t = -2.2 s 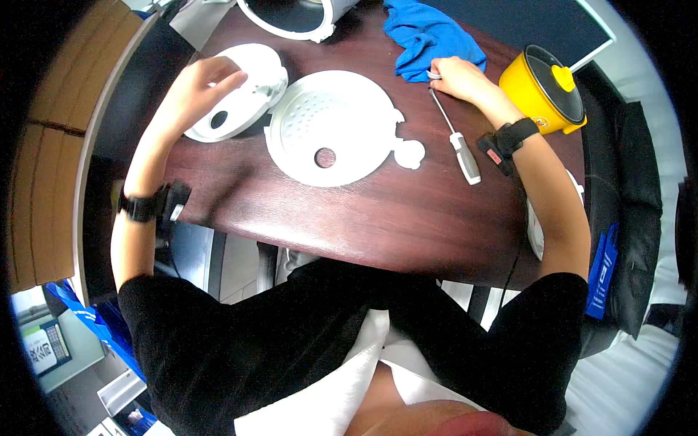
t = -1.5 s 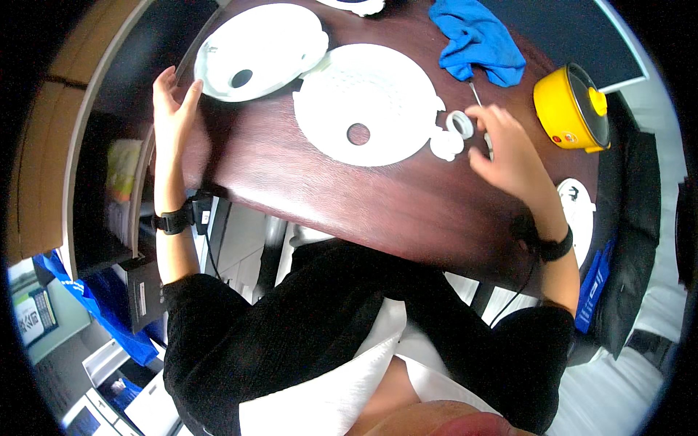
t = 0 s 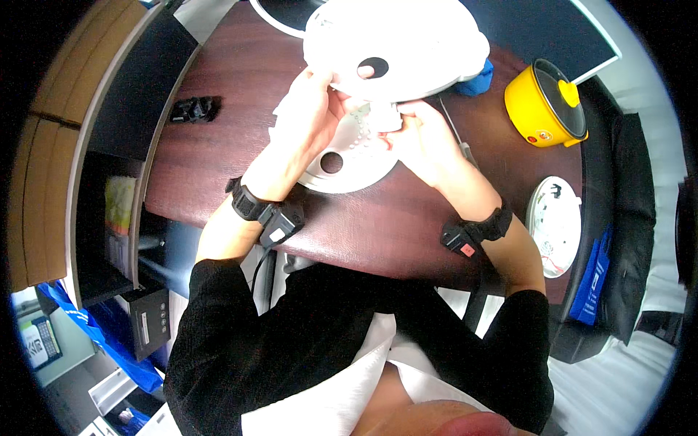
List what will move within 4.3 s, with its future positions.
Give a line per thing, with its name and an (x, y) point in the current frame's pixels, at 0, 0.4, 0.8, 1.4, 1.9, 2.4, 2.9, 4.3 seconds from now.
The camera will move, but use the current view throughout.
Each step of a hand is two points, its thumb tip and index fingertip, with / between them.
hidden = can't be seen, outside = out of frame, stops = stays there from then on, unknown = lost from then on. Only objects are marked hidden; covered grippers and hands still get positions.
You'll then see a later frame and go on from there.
white plastic outer cooker lid: (393, 44) (397, 52) (353, 58) (224, 91) (236, 91) (365, 64) (375, 45) (483, 65)
inner lid with dimpled metal plate: (340, 140) (340, 140) (340, 140) (340, 140) (340, 140) (340, 140) (340, 140) (284, 110)
small white steam valve cap: (385, 117) (372, 114) (357, 111) (327, 106) (334, 108) hidden hidden hidden
left hand: (334, 71)/(352, 65) (320, 71)/(340, 69) (324, 79)/(349, 77) (336, 96)/(344, 81) (342, 100)/(344, 79) (319, 69)/(327, 64) (306, 55)/(318, 48) (221, 103)/(227, 99)
right hand: (385, 121)/(375, 111) (394, 94)/(375, 93) (355, 91)/(361, 72) (338, 123)/(349, 93) (335, 119)/(363, 100) (398, 77)/(363, 60) (413, 79)/(394, 73) (529, 115)/(505, 83)

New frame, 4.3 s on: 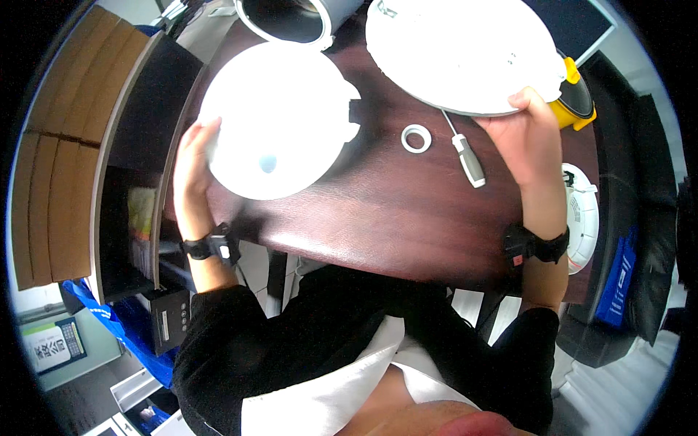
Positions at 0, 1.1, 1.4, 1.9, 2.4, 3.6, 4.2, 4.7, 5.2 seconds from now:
white plastic outer cooker lid: (464, 49) (426, 107) (426, 108) (427, 111) (420, 114) (427, 112) (425, 109) (442, 113) (434, 107)
inner lid with dimpled metal plate: (278, 120) (417, 98) (417, 100) (422, 106) (417, 108) (427, 107) (428, 104) (442, 108) (434, 103)
small white steam valve cap: hidden hidden hidden hidden hidden (414, 139) (417, 133) (436, 135) (440, 130)
left hand: (218, 119)/(225, 115) (334, 71)/(340, 74) (335, 71)/(343, 74) (340, 76)/(350, 78) (339, 74)/(335, 70) (354, 110)/(361, 74) (353, 100)/(355, 68) (368, 113)/(378, 95) (371, 113)/(368, 84)
right hand: (510, 92)/(486, 63) (465, 160)/(445, 122) (462, 163)/(444, 124) (457, 168)/(439, 126) (457, 173)/(436, 130) (481, 155)/(442, 120) (492, 140)/(452, 112) (471, 158)/(454, 128) (493, 154)/(471, 120)

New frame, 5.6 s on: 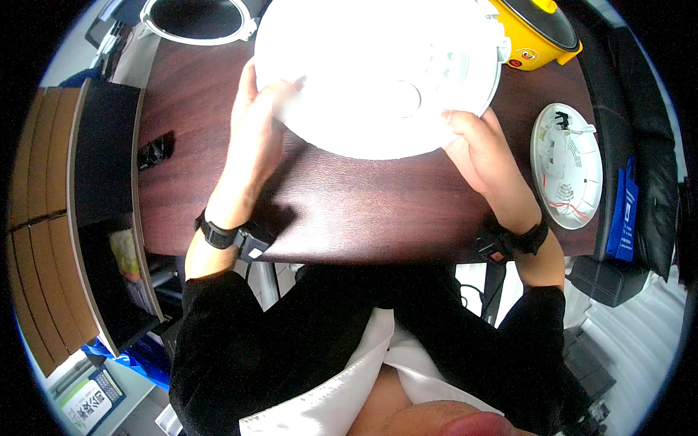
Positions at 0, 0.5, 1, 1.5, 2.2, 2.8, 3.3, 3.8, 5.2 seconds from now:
white plastic outer cooker lid: (380, 68) hidden hidden hidden hidden hidden hidden (362, 114) (368, 121)
inner lid with dimpled metal plate: (376, 65) (361, 85) (359, 82) (361, 77) (358, 86) (360, 103) (360, 107) (358, 112) (362, 117)
small white steam valve cap: (402, 99) (388, 119) (392, 118) (399, 121) (388, 135) (380, 155) (372, 153) (365, 151) (360, 166)
left hand: (284, 74)/(279, 52) (255, 59)/(278, 58) (259, 64)/(279, 63) (238, 64)/(275, 54) (235, 63)/(272, 56) (247, 58)/(287, 61) (266, 63)/(287, 60) (319, 86)/(284, 59) (421, 124)/(429, 74)
right hand: (444, 109)/(423, 85) (435, 124)/(409, 91) (427, 112)/(412, 87) (438, 90)/(420, 81) (479, 69)/(421, 63) (467, 79)/(414, 71) (464, 72)/(402, 70) (458, 76)/(397, 77) (451, 83)/(391, 90)

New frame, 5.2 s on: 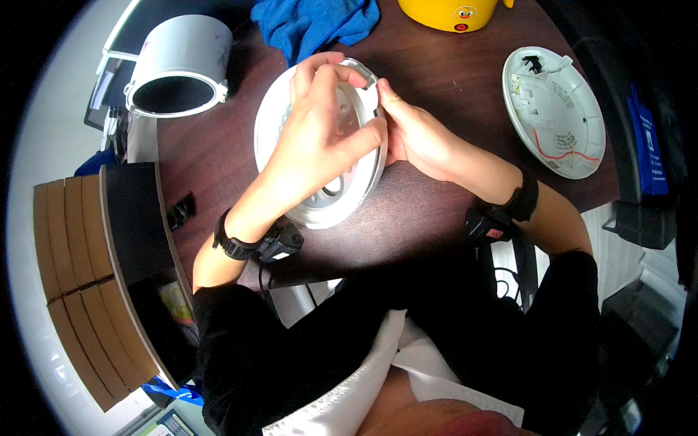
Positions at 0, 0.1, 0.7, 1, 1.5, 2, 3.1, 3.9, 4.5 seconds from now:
white plastic outer cooker lid: (325, 144) (322, 143) (325, 147) (318, 149) (316, 147) (314, 147) hidden (317, 148) (315, 154)
inner lid with dimpled metal plate: (318, 143) (317, 142) (317, 145) (312, 148) (311, 146) (309, 146) (307, 148) (311, 148) (309, 154)
small white steam valve cap: (332, 185) (325, 183) (318, 176) (318, 179) (317, 174) (318, 173) (320, 174) stops
left hand: (369, 130)/(356, 83) (363, 120)/(350, 78) (324, 166)/(299, 104) (340, 226)/(321, 159) (328, 208)/(314, 167) (332, 205)/(312, 161) (346, 104)/(308, 56) (352, 93)/(329, 60) (348, 92)/(328, 79)
right hand: (386, 79)/(344, 107) (382, 80)/(343, 110) (360, 104)/(337, 113) (364, 102)/(339, 110) (372, 98)/(342, 111) (372, 99)/(329, 132) (348, 165)/(335, 155) (341, 166)/(325, 163) (343, 149)/(326, 160)

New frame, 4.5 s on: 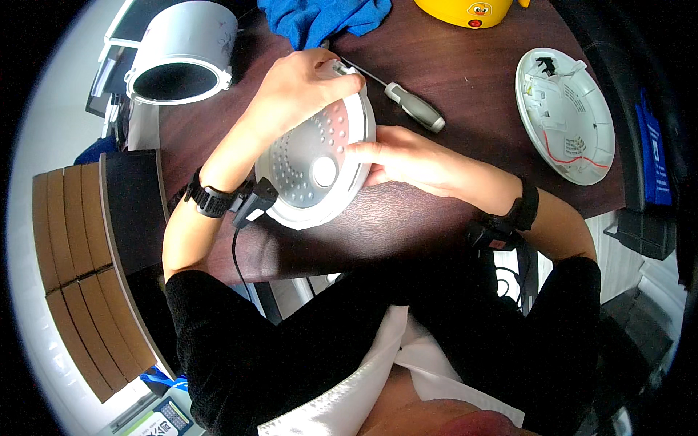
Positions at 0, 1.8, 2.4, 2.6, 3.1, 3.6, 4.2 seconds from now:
inner lid with dimpled metal plate: (313, 146) (307, 149) (310, 148) (308, 150) (304, 154) (292, 156) (296, 147)
small white steam valve cap: (324, 171) (320, 177) (334, 163) (334, 166) (346, 176) (322, 140) (323, 120)
left hand: (356, 83)/(335, 69) (333, 75)/(324, 74) (287, 89)/(283, 80) (280, 91)/(272, 79) (247, 118)/(238, 102) (230, 121)/(228, 119) (238, 130)/(242, 120)
right hand: (350, 142)/(331, 153) (353, 130)/(326, 147) (361, 114)/(335, 134) (356, 124)/(337, 138) (363, 162)/(344, 134) (325, 101)/(317, 110) (335, 90)/(326, 96)

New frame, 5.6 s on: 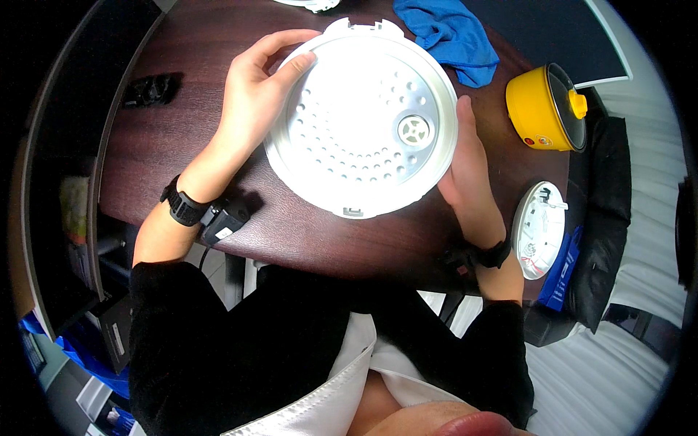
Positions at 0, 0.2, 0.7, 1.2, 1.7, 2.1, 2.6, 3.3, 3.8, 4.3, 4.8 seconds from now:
white plastic outer cooker lid: hidden hidden hidden (408, 108) (406, 114) (407, 115) (386, 122) hidden hidden hidden hidden
inner lid with dimpled metal plate: (361, 121) (362, 123) (371, 113) (400, 112) (396, 118) (397, 119) (381, 125) (353, 135) (347, 137) (466, 127) (481, 130)
small white steam valve cap: (413, 131) (414, 131) (418, 136) (424, 154) (423, 165) (422, 163) (414, 155) (398, 140) (395, 136) (513, 157) (514, 162)
left hand: (313, 59)/(316, 39) (311, 54)/(316, 52) (329, 47)/(318, 36) (449, 59)/outside (427, 46)/outside (438, 48)/outside (415, 41)/(370, 24) (322, 44)/(317, 64) (321, 47)/(310, 72) (354, 103)/(348, 92) (411, 148)/(423, 111)
right hand: (465, 100)/(419, 91) (463, 100)/(420, 91) (472, 108)/(425, 92) (470, 153)/(434, 118) (469, 161)/(432, 127) (465, 155)/(431, 128) (436, 141)/(418, 118) (439, 109)/(399, 110) (435, 104)/(395, 105) (546, 153)/(518, 130) (546, 165)/(527, 142)

